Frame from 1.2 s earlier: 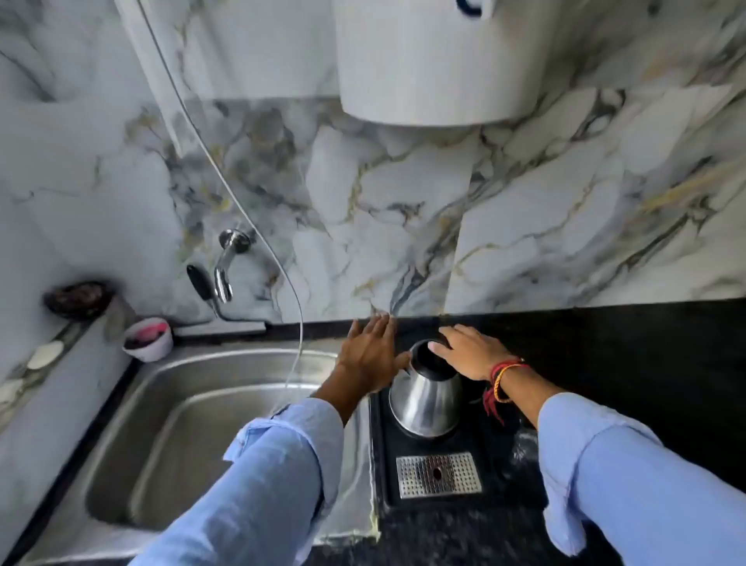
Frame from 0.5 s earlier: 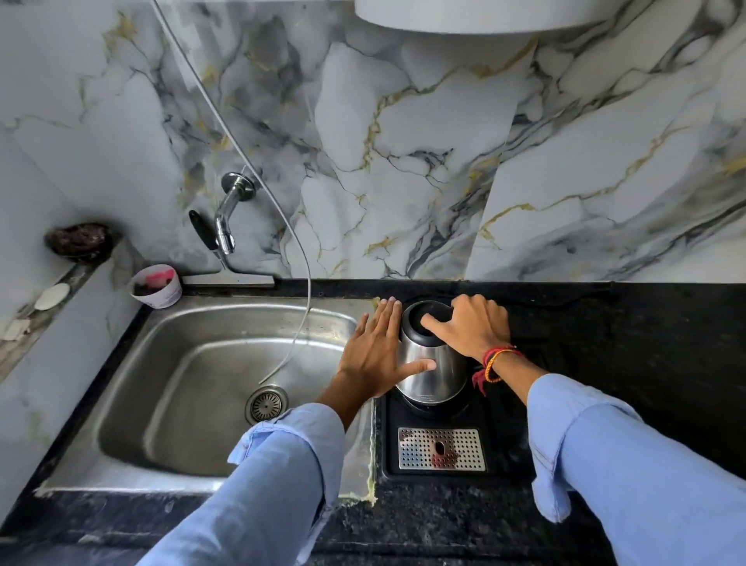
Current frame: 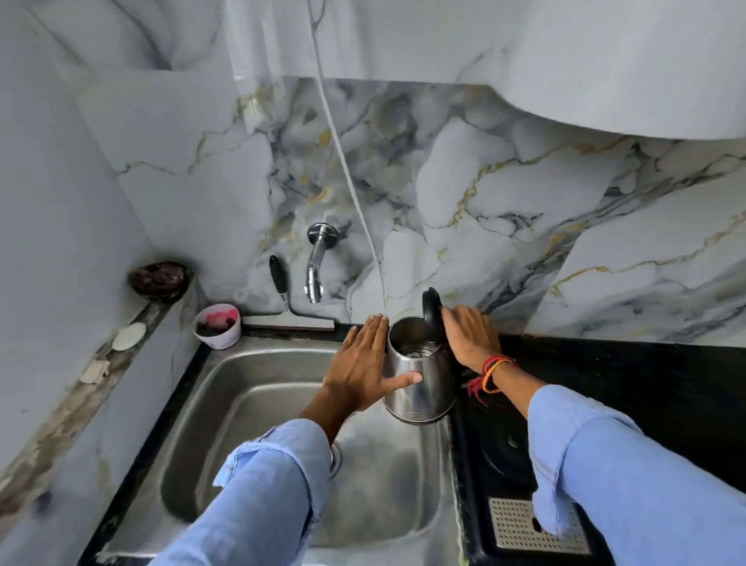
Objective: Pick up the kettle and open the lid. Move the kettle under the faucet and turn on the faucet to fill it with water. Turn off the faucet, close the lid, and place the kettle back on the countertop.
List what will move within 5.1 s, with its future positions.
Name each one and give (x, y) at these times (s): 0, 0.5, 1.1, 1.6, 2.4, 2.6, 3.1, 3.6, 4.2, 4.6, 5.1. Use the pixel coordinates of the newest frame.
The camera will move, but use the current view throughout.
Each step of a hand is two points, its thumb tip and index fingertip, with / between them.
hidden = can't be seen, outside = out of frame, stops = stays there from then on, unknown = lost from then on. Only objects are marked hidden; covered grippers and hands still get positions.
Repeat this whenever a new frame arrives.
steel electric kettle with black lid: (418, 373) (315, 364) (311, 350) (319, 347) (319, 347) (319, 347) (316, 346) (313, 345) (309, 345) (354, 376) (458, 368)
left hand: (418, 373)/(383, 316) (312, 300)/(302, 300) (321, 293)/(312, 304) (317, 337)/(294, 296) (317, 337)/(294, 297) (317, 337)/(292, 297) (316, 337)/(293, 297) (305, 307)/(294, 289) (322, 288)/(303, 289) (327, 307)/(342, 330) (486, 355)/(432, 292)
right hand: (442, 308)/(447, 331) (344, 298)/(348, 328) (349, 310)/(352, 307) (357, 297)/(361, 302) (355, 291)/(357, 307) (356, 292)/(357, 304) (353, 286)/(351, 310) (351, 285)/(351, 308) (344, 284)/(346, 311) (377, 316)/(394, 346) (474, 305)/(496, 334)

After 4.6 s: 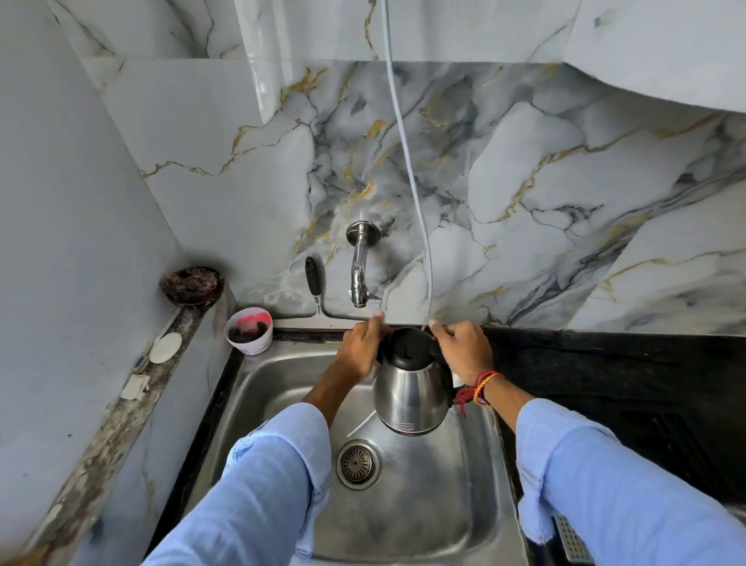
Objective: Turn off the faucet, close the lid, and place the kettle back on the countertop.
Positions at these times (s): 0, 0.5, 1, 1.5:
steel electric kettle with black lid: (411, 385) (533, 378) (624, 442) (639, 450)
left hand: (380, 312)/(394, 336) (574, 366)/(500, 296) (649, 444)/(580, 366) (664, 450)/(596, 379)
right hand: (433, 321)/(453, 352) (547, 309)/(574, 341) (644, 377)/(673, 413) (666, 383)/(656, 404)

